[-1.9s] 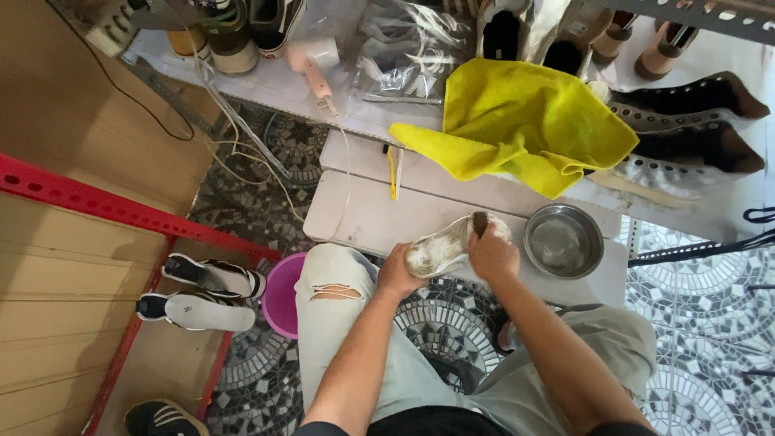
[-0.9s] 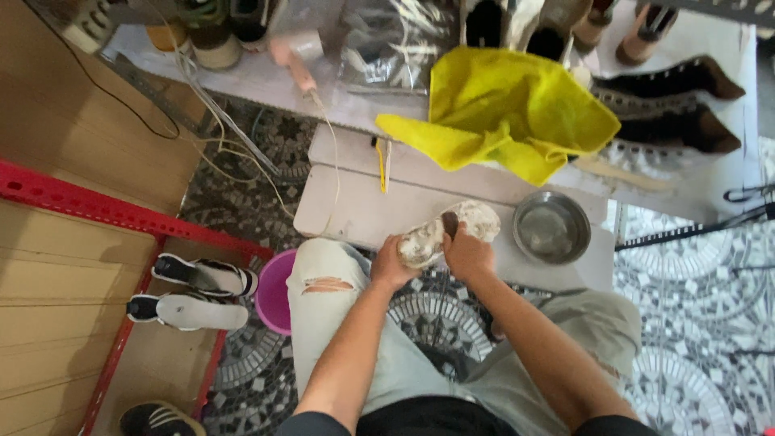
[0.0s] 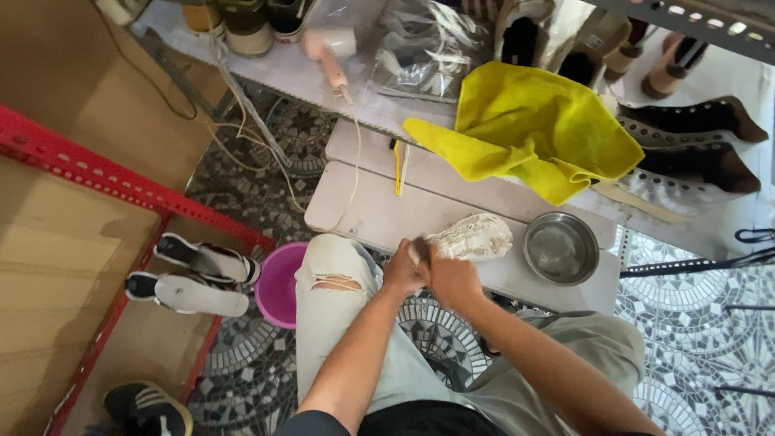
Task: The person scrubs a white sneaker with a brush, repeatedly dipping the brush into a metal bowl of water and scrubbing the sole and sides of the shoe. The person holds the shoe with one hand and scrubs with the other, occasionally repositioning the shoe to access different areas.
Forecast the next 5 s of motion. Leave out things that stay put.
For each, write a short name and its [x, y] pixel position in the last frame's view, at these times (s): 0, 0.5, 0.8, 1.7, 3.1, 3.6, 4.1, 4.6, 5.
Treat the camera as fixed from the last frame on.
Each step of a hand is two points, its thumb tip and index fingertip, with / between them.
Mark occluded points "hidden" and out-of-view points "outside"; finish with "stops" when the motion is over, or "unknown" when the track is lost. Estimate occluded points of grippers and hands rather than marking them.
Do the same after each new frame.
brown scrubbing brush: [424, 252] [431, 248] [434, 251] [484, 233] [465, 226] [442, 243] [418, 259] [453, 229] [478, 243]
left hand: [429, 274]/[420, 246] [435, 273]/[424, 239] [440, 276]/[426, 244] [430, 275]/[416, 242] [428, 276]/[416, 242] [424, 275]/[416, 238] [425, 273]/[416, 241] [424, 275]/[414, 242] [426, 265]/[409, 223]
right hand: [430, 257]/[445, 243] [435, 256]/[450, 241] [438, 265]/[453, 247] [471, 246]/[485, 242] [454, 241]/[465, 236] [449, 253]/[462, 246] [428, 267]/[440, 251] [444, 251]/[458, 244] [478, 247]/[483, 252]

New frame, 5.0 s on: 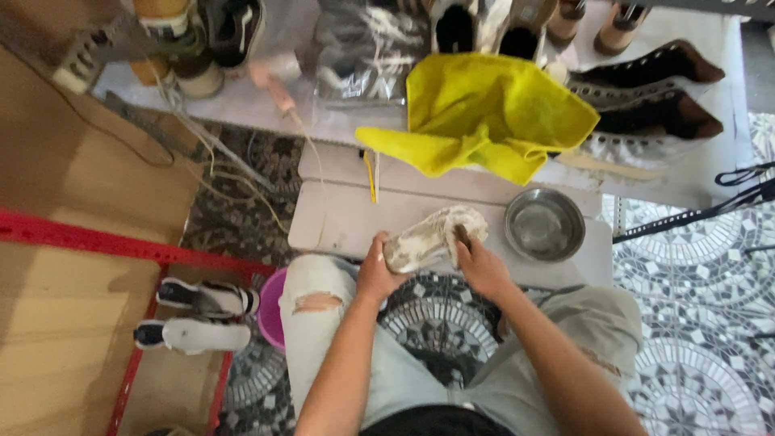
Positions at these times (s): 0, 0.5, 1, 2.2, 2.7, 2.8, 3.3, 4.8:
brown scrubbing brush: [460, 240] [500, 249] [485, 244] [470, 244] [451, 237] [466, 229] [480, 234] [483, 234]
left hand: [411, 271]/[388, 232] [429, 266]/[409, 226] [414, 267]/[406, 234] [429, 267]/[409, 237] [431, 265]/[409, 236] [431, 265]/[410, 234] [428, 265]/[407, 234] [426, 269]/[405, 240]
right hand: [460, 244]/[469, 248] [506, 246]/[503, 255] [477, 249]/[489, 250] [466, 249]/[478, 246] [448, 244]/[460, 238] [452, 236]/[466, 233] [464, 243]/[477, 243] [466, 242]/[477, 243]

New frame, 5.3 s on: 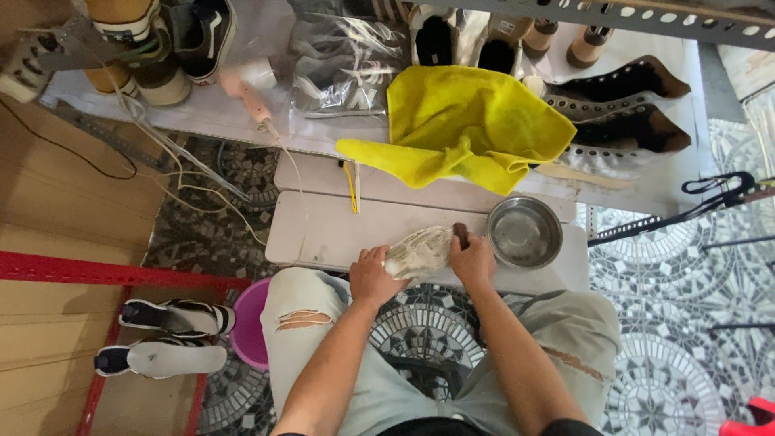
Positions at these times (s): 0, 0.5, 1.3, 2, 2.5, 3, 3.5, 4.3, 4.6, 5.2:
brown scrubbing brush: [461, 236] [456, 236] [450, 231] [404, 255] [441, 259] [428, 258] [413, 254] [460, 247] [440, 250] [427, 244]
right hand: [451, 242]/[462, 241] [449, 245]/[459, 244] [436, 245]/[447, 243] [404, 252]/[415, 244] [442, 257]/[455, 244] [430, 259]/[439, 256] [418, 254]/[427, 245] [450, 251]/[465, 243] [441, 249]/[453, 243] [420, 251]/[430, 244]

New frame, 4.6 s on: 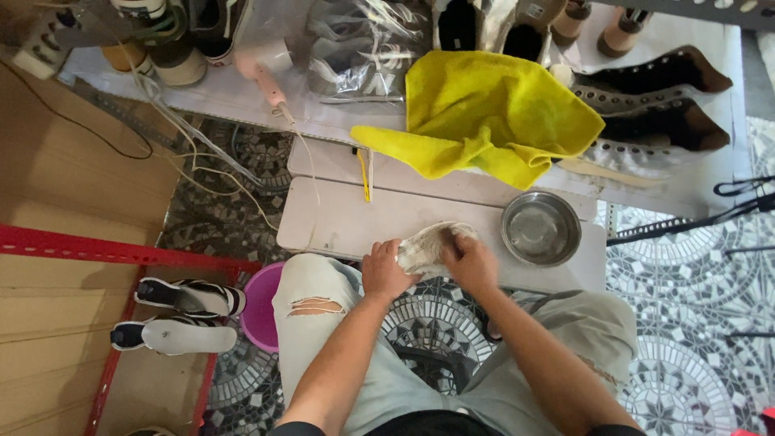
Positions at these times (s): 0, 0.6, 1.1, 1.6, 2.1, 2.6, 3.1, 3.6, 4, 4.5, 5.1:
brown scrubbing brush: [452, 243] [439, 237] [441, 233] [446, 254] [448, 252] [443, 246] [437, 261] [443, 257] [453, 235] [469, 236] [527, 244]
left hand: [424, 276]/[401, 244] [423, 278]/[399, 245] [423, 277]/[400, 245] [423, 278]/[399, 245] [422, 278]/[400, 246] [422, 277]/[399, 245] [422, 276]/[400, 245] [423, 276]/[401, 244] [424, 278]/[401, 246] [422, 276]/[400, 244] [413, 260]/[397, 222]
right hand: [453, 242]/[465, 237] [431, 243]/[442, 237] [432, 243]/[440, 238] [438, 250]/[450, 250] [441, 253]/[451, 245] [440, 245]/[450, 238] [449, 252]/[445, 248] [454, 248]/[450, 241] [435, 243]/[443, 238] [450, 243]/[461, 241] [532, 240]/[536, 241]

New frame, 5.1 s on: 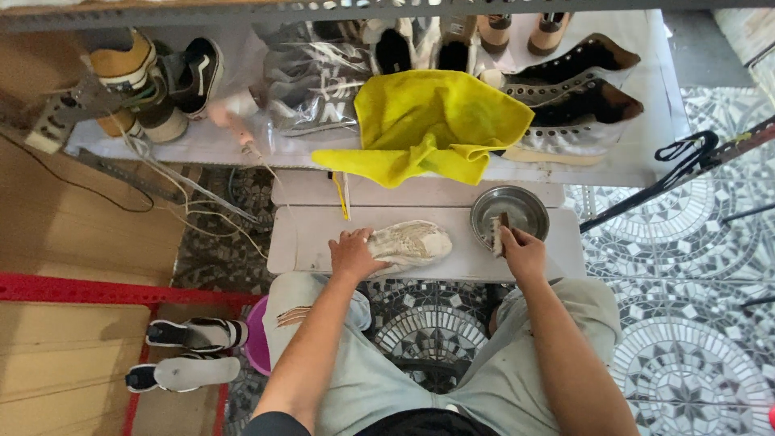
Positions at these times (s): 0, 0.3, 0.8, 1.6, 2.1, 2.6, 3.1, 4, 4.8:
brown scrubbing brush: [500, 235] [498, 229] [478, 231] [481, 222] [517, 216] [507, 220] [514, 214] [429, 220] [440, 224]
left hand: [391, 264]/[373, 231] [405, 269]/[382, 230] unknown
right hand: [502, 230]/[509, 231] [501, 223]/[509, 225] [477, 227]/[485, 225] [477, 224]/[486, 216] [515, 224]/[526, 215] [506, 227]/[517, 221] [508, 223]/[522, 217] [416, 234]/[432, 224] [430, 232]/[445, 228]

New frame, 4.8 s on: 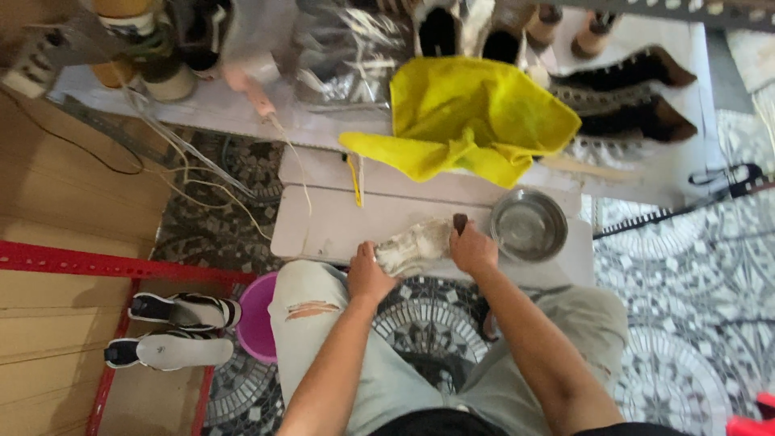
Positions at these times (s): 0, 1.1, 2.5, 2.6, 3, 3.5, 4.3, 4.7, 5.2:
brown scrubbing brush: [459, 226] [446, 243] [435, 232] [451, 228] [439, 236] [406, 247] [413, 257] [469, 232] [452, 216]
right hand: [450, 234]/[463, 230] [447, 246]/[461, 248] [433, 244]/[448, 235] [435, 233]/[451, 230] [441, 234]/[455, 231] [411, 253]/[424, 242] [420, 261]/[434, 244] [458, 241]/[475, 232] [444, 227]/[460, 223]

